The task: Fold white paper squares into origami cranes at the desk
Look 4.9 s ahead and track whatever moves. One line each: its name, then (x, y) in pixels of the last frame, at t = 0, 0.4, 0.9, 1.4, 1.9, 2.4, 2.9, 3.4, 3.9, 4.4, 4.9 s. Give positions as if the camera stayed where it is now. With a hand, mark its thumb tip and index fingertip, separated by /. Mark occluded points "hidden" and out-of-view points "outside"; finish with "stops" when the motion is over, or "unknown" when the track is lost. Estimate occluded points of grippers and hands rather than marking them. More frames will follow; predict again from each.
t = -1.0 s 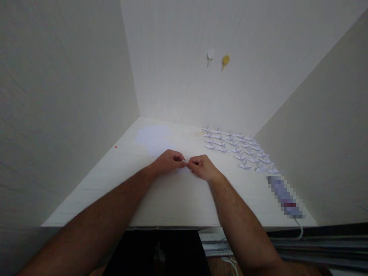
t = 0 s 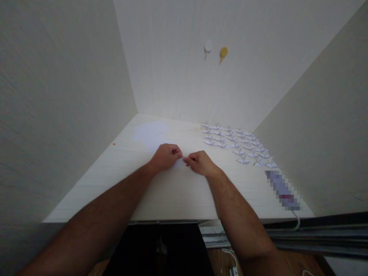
partly folded white paper square: (181, 161) (179, 161) (185, 156) (187, 151) (187, 151) (187, 151) (186, 151) (185, 150) (187, 149) (186, 148) (191, 151)
left hand: (181, 155)/(181, 158) (179, 154)/(179, 155) (182, 152)/(181, 153) (186, 155)/(186, 150) (187, 157)/(186, 150) (186, 157)/(186, 150) (185, 156)/(184, 146) (182, 150)/(183, 146) (189, 157)/(186, 145) (188, 155)/(187, 146) (188, 154)/(189, 146)
right hand: (184, 159)/(189, 167) (185, 158)/(189, 168) (187, 156)/(191, 162) (187, 154)/(188, 154) (185, 155)/(187, 154) (186, 155)/(187, 155) (189, 153)/(191, 156) (188, 152)/(190, 154) (188, 151)/(191, 154) (186, 152)/(189, 154) (191, 153)/(191, 154)

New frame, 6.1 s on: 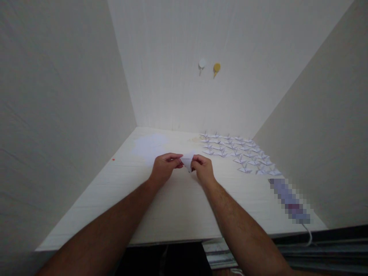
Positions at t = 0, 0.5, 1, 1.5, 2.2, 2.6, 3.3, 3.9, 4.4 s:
left hand: (183, 160)/(182, 157) (182, 161)/(182, 157) (182, 163)/(183, 158) (181, 158)/(180, 156) (183, 161)/(182, 161) (185, 161)/(182, 163) stops

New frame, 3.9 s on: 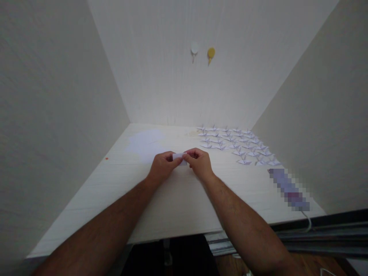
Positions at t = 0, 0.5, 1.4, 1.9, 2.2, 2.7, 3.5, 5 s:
partly folded white paper square: (179, 158) (180, 156) (180, 159) (177, 163) (176, 165) (180, 158) (182, 160) (179, 156)
left hand: (183, 158)/(179, 162) (180, 158)/(178, 160) (179, 156)/(177, 158) (180, 158)/(178, 160) (179, 157)/(178, 160) (179, 157)/(173, 165) (181, 165)/(176, 166) (180, 161)/(177, 159)
right hand: (183, 155)/(184, 155) (185, 155)/(187, 157) (184, 162)/(187, 163) (183, 165)/(185, 167) (182, 167)/(184, 168) (184, 161)/(188, 162) (187, 162)/(190, 163) (185, 157)/(187, 155)

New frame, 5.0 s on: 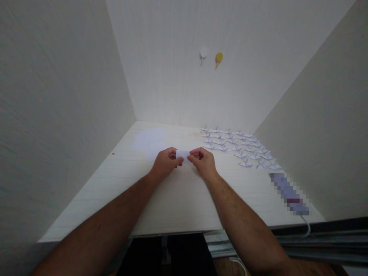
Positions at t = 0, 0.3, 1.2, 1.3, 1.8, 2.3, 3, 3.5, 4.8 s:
partly folded white paper square: (183, 155) (183, 157) (185, 158) (184, 159) (183, 160) stops
right hand: (189, 156)/(191, 154) (189, 157)/(189, 153) (188, 156)/(188, 156) (188, 156)/(189, 156) (187, 158)/(186, 156) (187, 160)/(187, 159) (187, 163)/(187, 162) (188, 158)/(189, 156) (186, 163)/(191, 166)

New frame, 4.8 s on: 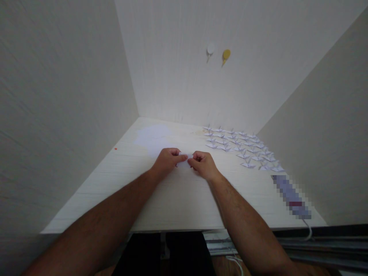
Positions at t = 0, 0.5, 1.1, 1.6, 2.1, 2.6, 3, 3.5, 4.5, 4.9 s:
left hand: (188, 156)/(181, 161) (180, 146)/(182, 155) (187, 160)/(182, 163) (188, 163)/(182, 166) (187, 161)/(181, 163) (185, 159)/(182, 157) (188, 161)/(184, 163) (188, 165)/(184, 166) (188, 159)/(184, 162) (189, 157)/(182, 159)
right hand: (188, 161)/(193, 164) (190, 161)/(194, 164) (189, 161)/(193, 164) (190, 160)/(191, 164) (190, 160)/(190, 157) (191, 161)/(189, 157) (189, 161)/(190, 162) stops

